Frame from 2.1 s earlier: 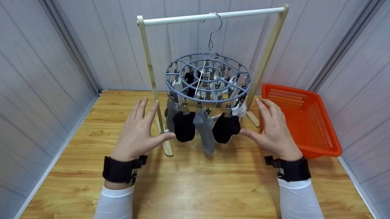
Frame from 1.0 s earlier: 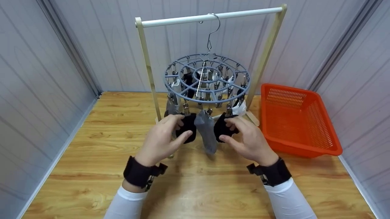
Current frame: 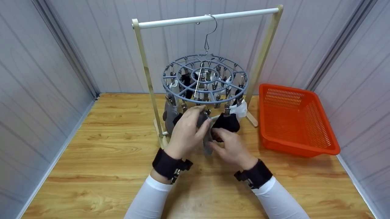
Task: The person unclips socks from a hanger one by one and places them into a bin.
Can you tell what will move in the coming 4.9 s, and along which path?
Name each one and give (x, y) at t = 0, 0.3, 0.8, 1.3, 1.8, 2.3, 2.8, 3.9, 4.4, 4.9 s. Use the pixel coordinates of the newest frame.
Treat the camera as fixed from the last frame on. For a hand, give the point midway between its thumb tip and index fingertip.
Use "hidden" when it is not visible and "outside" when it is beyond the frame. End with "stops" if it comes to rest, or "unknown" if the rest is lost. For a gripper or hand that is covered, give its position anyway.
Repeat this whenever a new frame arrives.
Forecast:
gray sock: (207, 135) (207, 136) (210, 135) (213, 137) (213, 140) (215, 141) (220, 141) (229, 137) (247, 129) (267, 122)
left hand: (206, 111) (207, 111) (207, 111) (208, 111) (209, 113) (209, 114) (210, 115) (215, 113) (215, 113) (213, 110)
right hand: (206, 136) (206, 137) (211, 138) (216, 137) (215, 141) (214, 136) (218, 135) (230, 132) (247, 120) (269, 109)

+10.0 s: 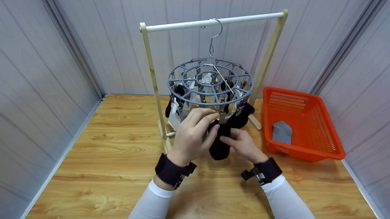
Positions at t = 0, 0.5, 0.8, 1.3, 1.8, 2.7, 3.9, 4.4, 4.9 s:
black sock: (220, 141) (219, 144) (218, 144) (216, 144) (216, 145) (221, 145) (235, 141) (249, 139) (266, 129)
left hand: (216, 118) (215, 115) (213, 114) (212, 113) (211, 113) (211, 114) (212, 114) (215, 115) (207, 111)
right hand: (217, 134) (216, 136) (215, 139) (214, 140) (217, 141) (224, 139) (236, 136) (248, 130) (265, 123)

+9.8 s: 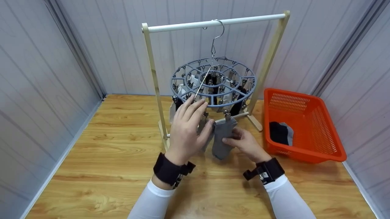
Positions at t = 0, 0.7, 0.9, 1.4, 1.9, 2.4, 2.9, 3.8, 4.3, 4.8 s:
gray sock: (222, 139) (225, 142) (225, 142) (226, 143) (225, 144) (225, 143) (225, 142) (229, 141) (240, 140) (254, 136)
left hand: (207, 110) (207, 110) (207, 109) (215, 119) (219, 116) stops
right hand: (221, 134) (221, 142) (222, 143) (221, 142) (219, 144) (220, 144) (222, 144) (223, 137) (233, 137) (250, 133)

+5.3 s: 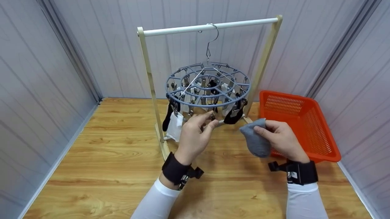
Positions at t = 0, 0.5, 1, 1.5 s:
gray sock: (257, 139) (258, 133) (268, 126) (280, 123)
left hand: (214, 116) (208, 113) (201, 107) (204, 109)
right hand: (252, 128) (256, 123) (268, 115) (286, 111)

